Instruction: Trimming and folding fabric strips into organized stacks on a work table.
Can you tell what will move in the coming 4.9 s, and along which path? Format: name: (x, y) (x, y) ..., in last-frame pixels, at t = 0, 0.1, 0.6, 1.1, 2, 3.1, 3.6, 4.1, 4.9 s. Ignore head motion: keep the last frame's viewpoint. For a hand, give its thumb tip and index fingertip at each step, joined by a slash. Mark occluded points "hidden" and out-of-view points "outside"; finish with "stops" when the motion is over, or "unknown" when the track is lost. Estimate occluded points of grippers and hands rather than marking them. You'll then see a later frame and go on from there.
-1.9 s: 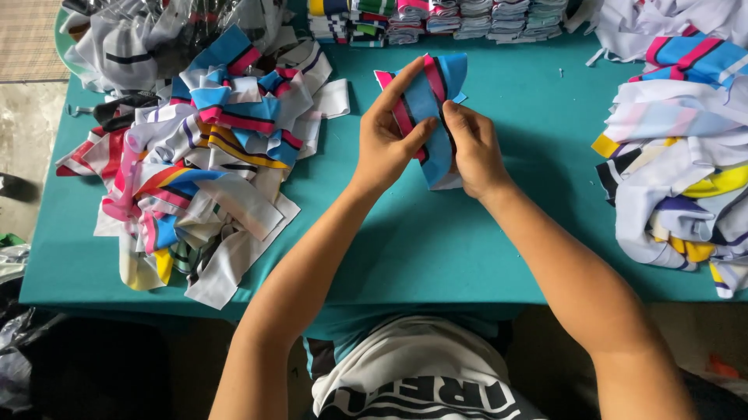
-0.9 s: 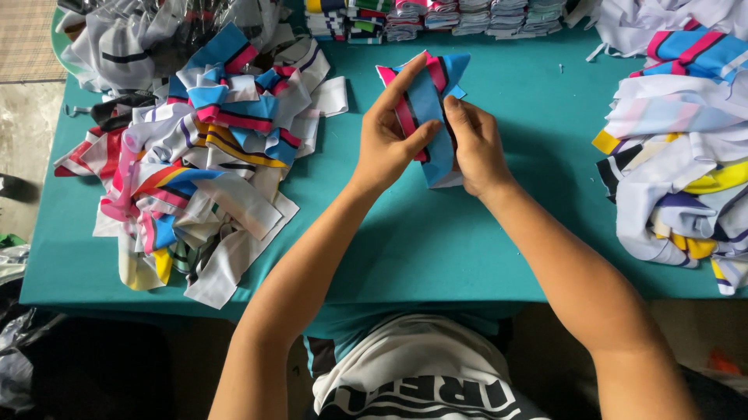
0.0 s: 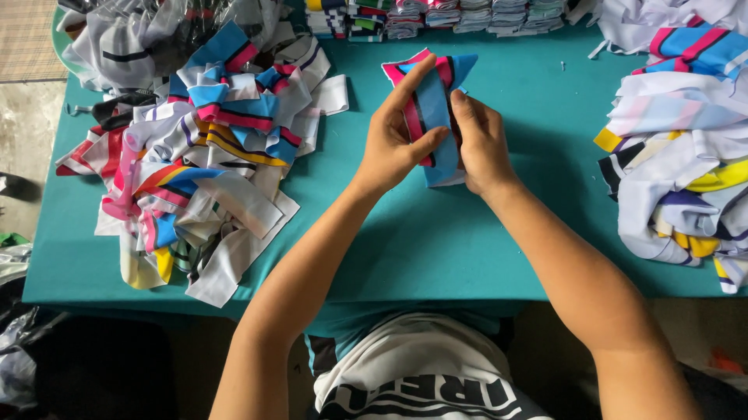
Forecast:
blue and pink striped fabric strip: (434, 108) (437, 109) (439, 110) (441, 110) (439, 111) (441, 56) (443, 67) (399, 55) (375, 65)
small dark thread snips: hidden hidden hidden (461, 126) (458, 128) outside (476, 65) (504, 85) (584, 49)
left hand: (448, 128)/(431, 61) (451, 133)/(438, 65) (450, 135)/(441, 63) (450, 140)/(445, 66) (444, 142)/(439, 62) (402, 37)/outside (444, 13)/outside unknown
right hand: (456, 93)/(444, 121) (459, 92)/(447, 120) (460, 91)/(456, 124) (463, 90)/(458, 123) (458, 90)/(465, 131) (484, 53)/(479, 41) (461, 98)/(467, 97) (470, 111)/(470, 109) (558, 45)/(556, 47)

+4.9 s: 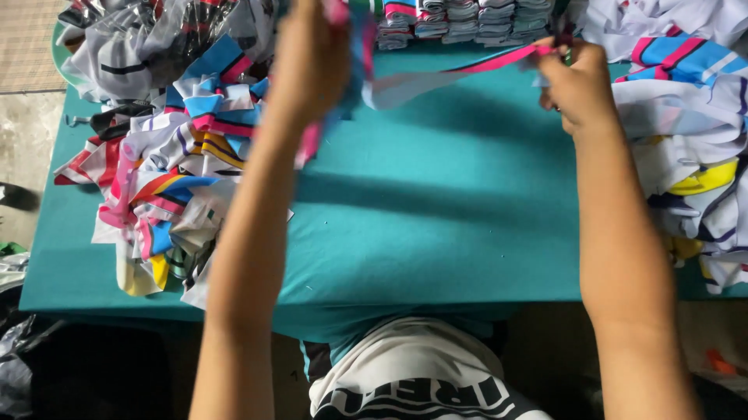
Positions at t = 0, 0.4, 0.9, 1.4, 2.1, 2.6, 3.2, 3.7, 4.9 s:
blue and pink striped fabric strip: (362, 70) (413, 93) (411, 96) (413, 91) (420, 90) (416, 93) (400, 74) (411, 75) (409, 86)
small dark thread snips: (563, 52) (487, 76) (455, 106) (457, 95) (465, 93) (458, 98) (429, 122) (443, 122) (441, 121)
left hand: (337, 30)/(345, 11) (403, 99)/(390, 41) (390, 83)/(389, 51) (411, 97)/(394, 42) (407, 82)/(398, 42) (400, 81)/(395, 47) (404, 83)/(365, 19) (421, 90)/(371, 24) (414, 97)/(376, 40)
right hand: (538, 49)/(537, 50) (470, 70)/(471, 68) (435, 110)/(442, 112) (423, 107)/(424, 101) (430, 109)/(438, 97) (437, 115)/(447, 91) (436, 105)/(413, 136) (445, 104)/(426, 125) (442, 94)/(435, 116)

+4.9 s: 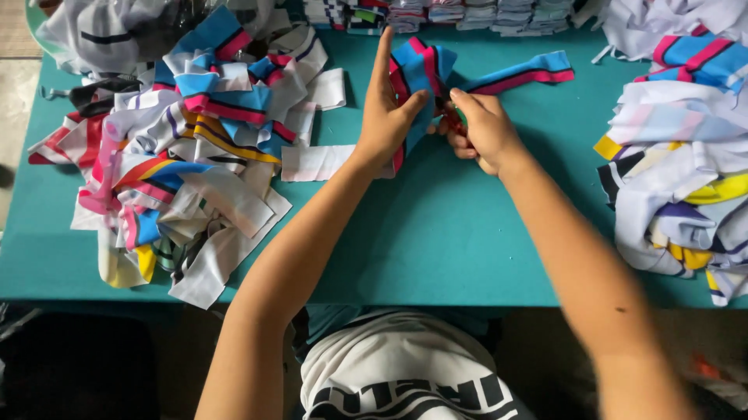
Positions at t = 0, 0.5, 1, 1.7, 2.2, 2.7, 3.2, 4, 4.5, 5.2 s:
blue and pink striped fabric strip: (421, 79) (424, 80) (426, 78) (424, 83) (427, 69) (430, 65) (429, 66) (430, 67) (428, 66) (436, 69)
small dark thread snips: (451, 118) (438, 109) (441, 106) (441, 104) (449, 106) (452, 107) (453, 106) (456, 107) stops
left hand: (424, 92)/(390, 29) (421, 85)/(413, 36) (419, 70)/(409, 34) (414, 68)/(410, 38) (434, 82)/(418, 35) (439, 82)/(413, 28) (440, 85)/(413, 28) (441, 84)/(412, 26) (440, 85)/(409, 27) (450, 90)/(422, 30)
right hand: (453, 90)/(445, 112) (444, 98)/(435, 123) (446, 99)/(446, 127) (447, 101)/(444, 128) (454, 98)/(452, 126) (454, 96)/(456, 124) stops

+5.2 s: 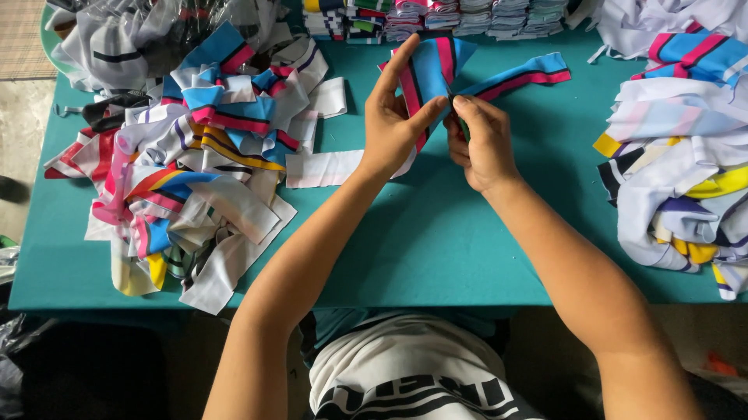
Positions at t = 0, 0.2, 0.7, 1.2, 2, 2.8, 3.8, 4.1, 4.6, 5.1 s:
blue and pink striped fabric strip: (430, 77) (429, 76) (432, 77) (434, 79) (438, 82) (451, 92) (421, 87) (431, 80) (425, 97) (425, 93)
small dark thread snips: (456, 112) (455, 110) (456, 109) (457, 110) (461, 107) (473, 105) (457, 85) (453, 80) (458, 72) (464, 63)
left hand: (445, 97)/(415, 40) (444, 97)/(414, 40) (445, 100)/(415, 42) (449, 103)/(421, 44) (455, 108)/(427, 46) (466, 122)/(447, 57) (431, 91)/(429, 69) (421, 84)/(415, 71) (431, 83)/(401, 114) (423, 86)/(427, 62)
right hand: (457, 101)/(457, 128) (457, 101)/(459, 129) (458, 100)/(460, 127) (459, 98)/(457, 125) (463, 93)/(466, 123) (474, 88)/(479, 118) (439, 91)/(433, 89) (442, 82)/(449, 93) (432, 133)/(446, 144) (441, 72)/(448, 72)

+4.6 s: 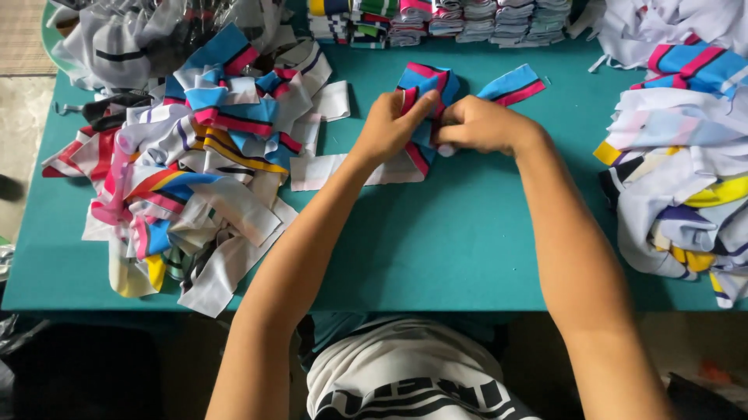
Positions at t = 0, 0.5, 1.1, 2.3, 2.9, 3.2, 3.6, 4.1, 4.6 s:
blue and pink striped fabric strip: (428, 103) (427, 98) (431, 113) (410, 94) (402, 88) (409, 79) (419, 86) (413, 94) (411, 76)
small dark thread snips: (461, 78) (467, 70) (466, 63) hidden (425, 101) (432, 104) (438, 103) stops
left hand: (434, 89)/(404, 119) (426, 92)/(430, 68) (440, 103)/(405, 126) (401, 71)/(407, 72) (397, 71)/(394, 49) (420, 87)/(407, 53) (413, 70)/(396, 90) (397, 66)/(394, 84) (417, 80)/(396, 54)
right hand: (434, 139)/(448, 149) (444, 78)/(451, 78) (444, 76)/(440, 68) (443, 93)/(417, 69) (435, 82)/(440, 113) (437, 78)/(444, 110) (441, 78)/(444, 109) (440, 89)/(450, 115) (439, 87)/(443, 111)

